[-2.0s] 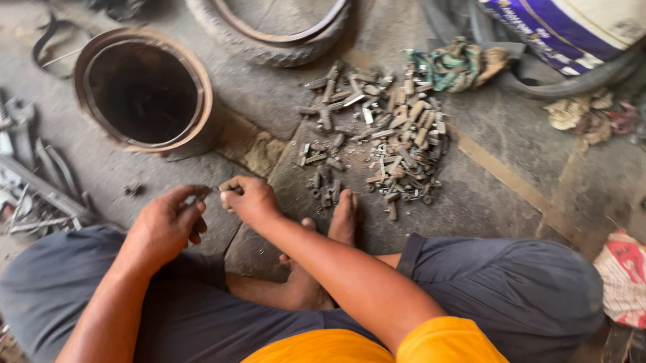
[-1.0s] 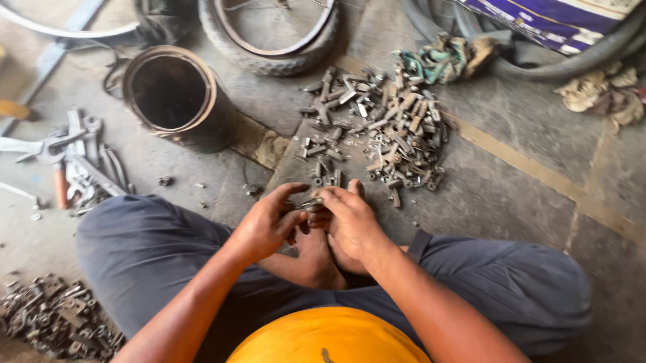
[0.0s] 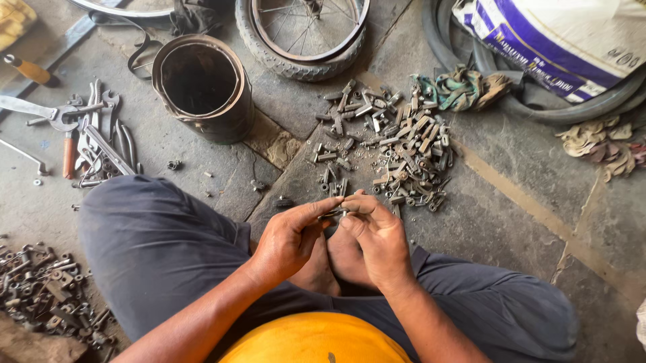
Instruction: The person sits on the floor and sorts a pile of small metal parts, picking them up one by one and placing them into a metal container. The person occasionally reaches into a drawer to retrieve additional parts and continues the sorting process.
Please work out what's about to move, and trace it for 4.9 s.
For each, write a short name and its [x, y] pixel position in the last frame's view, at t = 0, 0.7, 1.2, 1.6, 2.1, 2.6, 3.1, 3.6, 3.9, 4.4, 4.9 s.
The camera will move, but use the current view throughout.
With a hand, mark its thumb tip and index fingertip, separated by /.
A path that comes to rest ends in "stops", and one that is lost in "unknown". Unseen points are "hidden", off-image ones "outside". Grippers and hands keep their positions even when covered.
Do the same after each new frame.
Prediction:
small metal bolt: [332, 214] [267, 211] [266, 208] [270, 210] [269, 210] [268, 206] [260, 235] [11, 271] hidden hidden hidden
left hand: [323, 221]/[334, 196] [270, 218]/[277, 204] [269, 217]/[272, 203] [272, 217]/[277, 204] [269, 218]/[274, 206] [267, 213]/[271, 203] [252, 247]/[260, 227] [17, 270]/[12, 263] [71, 270]/[67, 260] [73, 269]/[60, 250] [78, 269]/[69, 256]
right hand: [345, 219]/[345, 207] [276, 212]/[275, 197] [358, 195]/[362, 192] [380, 202]/[379, 196] [376, 194]/[380, 191] [292, 204]/[293, 193] [221, 208]/[220, 205] [191, 244]/[181, 235] [199, 237]/[185, 231] [122, 218]/[125, 211] outside

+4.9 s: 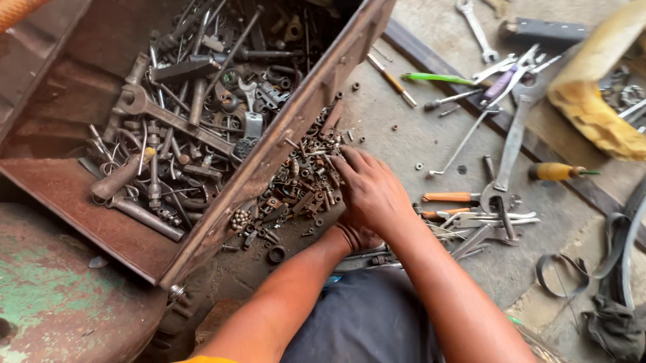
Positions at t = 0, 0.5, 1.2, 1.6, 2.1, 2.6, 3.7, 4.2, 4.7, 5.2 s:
rusty metal channel piece: [332, 117] [332, 117] [379, 135] [390, 144] stops
left hand: [386, 223]/[399, 210] [387, 223]/[400, 205] [386, 219]/[402, 208] [386, 223]/[401, 204] [388, 208]/[389, 183] [387, 225]/[394, 214] [389, 228]/[391, 217] [386, 225]/[386, 221] [397, 219]/[391, 213] [395, 224]/[391, 216]
right hand: [349, 183]/[336, 157] [310, 199]/[297, 176] [381, 135]/[369, 118] [316, 183]/[306, 160] [352, 186]/[339, 166] [343, 148]/[340, 136] [332, 127]/[338, 127] [360, 128]/[364, 130] [331, 166]/[313, 146] [336, 162]/[319, 146]

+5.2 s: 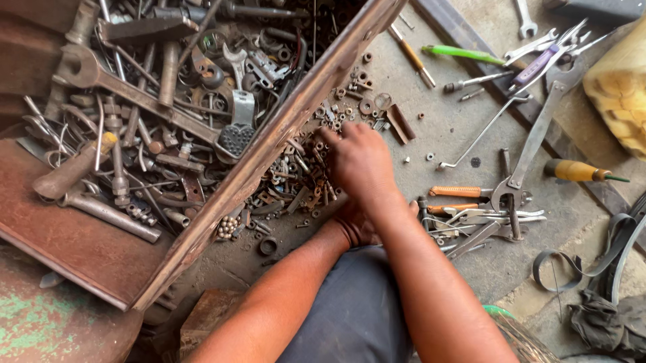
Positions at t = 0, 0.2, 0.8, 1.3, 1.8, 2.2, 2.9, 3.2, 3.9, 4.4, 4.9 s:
small metal bolt: hidden hidden hidden hidden [505, 291] outside outside outside outside outside outside
left hand: [402, 221]/[398, 210] [396, 224]/[401, 210] [396, 222]/[408, 208] [401, 236]/[430, 233] [487, 297]/[507, 288] outside outside outside outside outside outside
right hand: [344, 150]/[324, 129] [343, 126]/[342, 118] [354, 128]/[353, 127] outside outside outside outside outside outside outside outside

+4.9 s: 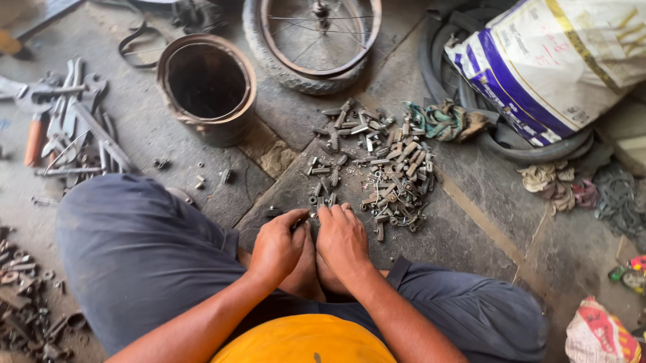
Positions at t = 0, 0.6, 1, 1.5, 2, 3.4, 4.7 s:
curved metal brake caliper: hidden hidden hidden hidden hidden [379, 163] [377, 183]
left hand: [305, 222]/[305, 209] [302, 216]/[304, 205] [184, 79]/[182, 75] [190, 112]/[188, 106] [189, 112]/[191, 92] [187, 110]/[196, 83] [186, 112]/[197, 89]
right hand: [324, 218]/[324, 217] [315, 208]/[322, 215] [358, 190]/[362, 193] [370, 190]/[377, 188] [336, 164]/[339, 166] [370, 183]/[370, 178] [401, 173]/[408, 177]

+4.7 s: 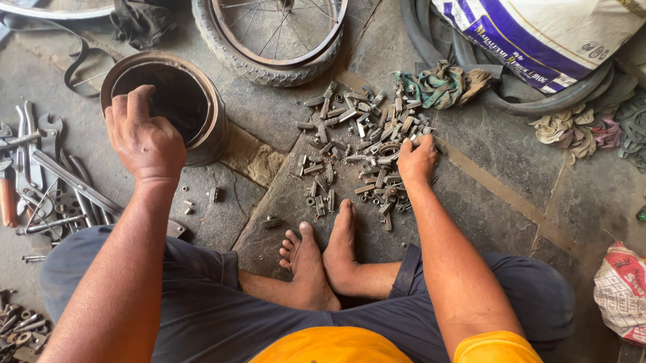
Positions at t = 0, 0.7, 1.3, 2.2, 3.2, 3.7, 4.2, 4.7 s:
curved metal brake caliper: [384, 154] [390, 157] [233, 97] hidden hidden hidden hidden hidden
left hand: [149, 127]/[153, 97] [152, 124]/[157, 97] [152, 129]/[118, 87] [158, 161]/[128, 121] unknown
right hand: [408, 140]/[416, 143] [406, 146]/[411, 147] [262, 85]/[269, 84] [255, 149]/[247, 134] [380, 197]/[401, 192] [380, 203]/[391, 204] [380, 196]/[383, 201] [384, 194]/[388, 197]

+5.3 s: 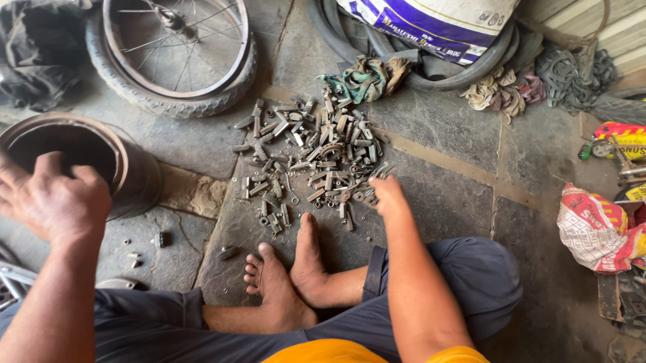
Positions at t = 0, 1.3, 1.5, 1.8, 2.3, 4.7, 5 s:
bunch of metal brake arms: [371, 184] outside outside outside hidden hidden hidden
left hand: [75, 185]/[67, 173] [47, 182]/outside [55, 182]/outside [57, 181]/outside [61, 182]/outside [33, 215]/outside [53, 199]/outside
right hand: [370, 178]/[374, 176] [93, 109]/[103, 104] [88, 122]/[104, 121] [85, 143]/[87, 127] [105, 148]/[100, 133] [354, 190]/[358, 184] [352, 174]/[348, 163]

